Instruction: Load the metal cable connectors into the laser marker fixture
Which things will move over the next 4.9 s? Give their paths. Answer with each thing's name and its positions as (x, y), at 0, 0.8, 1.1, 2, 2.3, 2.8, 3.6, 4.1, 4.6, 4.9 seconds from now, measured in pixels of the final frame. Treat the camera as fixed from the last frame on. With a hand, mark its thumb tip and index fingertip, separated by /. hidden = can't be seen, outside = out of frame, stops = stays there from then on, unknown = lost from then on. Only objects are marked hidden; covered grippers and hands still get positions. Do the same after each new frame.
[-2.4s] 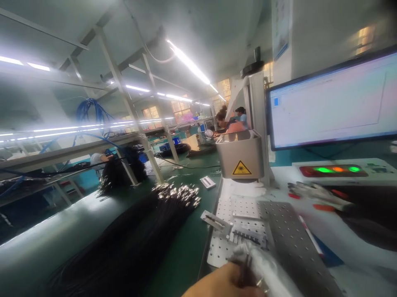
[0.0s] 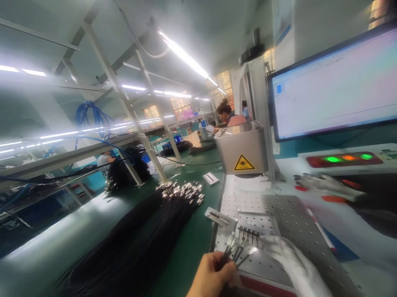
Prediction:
bunch of black cables with metal connectors: (232, 252) (245, 237) (244, 240) (250, 242) (254, 243) (256, 244) (235, 233) (244, 236) (247, 238) (248, 238)
left hand: (237, 261)/(231, 274) (247, 250)/(241, 254) (245, 252)/(240, 259) (254, 255)/(251, 263) (256, 255)/(253, 262) (257, 257)/(255, 265) (236, 242)/(237, 245) (252, 246)/(249, 255) (252, 252)/(248, 255) (252, 252)/(248, 256)
right hand: (276, 243)/(266, 241) (272, 244)/(271, 235) (275, 248)/(267, 235) (274, 250)/(267, 234) (276, 251)/(263, 239) (272, 241)/(270, 240) (274, 248)/(263, 240) (274, 252)/(262, 241) (276, 250)/(264, 239) (275, 245)/(261, 232)

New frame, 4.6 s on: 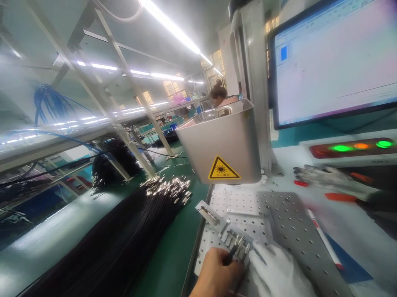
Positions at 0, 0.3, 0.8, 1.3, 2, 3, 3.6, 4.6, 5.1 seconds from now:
bunch of black cables with metal connectors: (234, 250) (234, 250) (230, 247) (231, 247) (231, 246) (230, 244) stops
left hand: (238, 267)/(234, 270) (238, 267)/(234, 271) (229, 259)/(227, 265) (230, 256)/(227, 267) (232, 257)/(228, 266) (226, 256)/(223, 259) (229, 256)/(225, 258) (227, 251)/(227, 255) (229, 252)/(227, 257)
right hand: (267, 266)/(253, 251) (265, 263)/(249, 245) (261, 264)/(245, 249) (264, 266)/(245, 247) (263, 265)/(246, 243) (256, 265)/(240, 245) (259, 262)/(242, 244) (250, 249)/(236, 238) (251, 250)/(237, 237)

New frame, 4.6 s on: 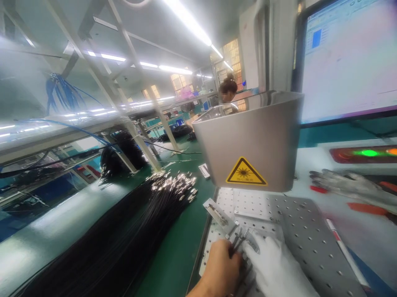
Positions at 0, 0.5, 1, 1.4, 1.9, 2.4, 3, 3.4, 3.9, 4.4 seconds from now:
bunch of black cables with metal connectors: (238, 244) (240, 246) (235, 245) (237, 246) (237, 244) (237, 242) (237, 243) (238, 242) (238, 245) (230, 245)
left hand: (235, 254)/(234, 259) (236, 256)/(234, 262) (225, 244)/(226, 249) (229, 248)/(230, 251) (230, 248)/(228, 249) (231, 250)/(227, 247) (231, 248)/(227, 248) (232, 246)/(230, 255) (233, 246)/(232, 257) (221, 239)/(221, 251)
right hand: (260, 256)/(244, 242) (261, 256)/(245, 241) (260, 256)/(242, 240) (260, 256)/(242, 240) (262, 255)/(244, 236) (261, 254)/(240, 236) (258, 256)/(240, 237) (252, 246)/(245, 231) (255, 247)/(244, 237) (260, 255)/(237, 236)

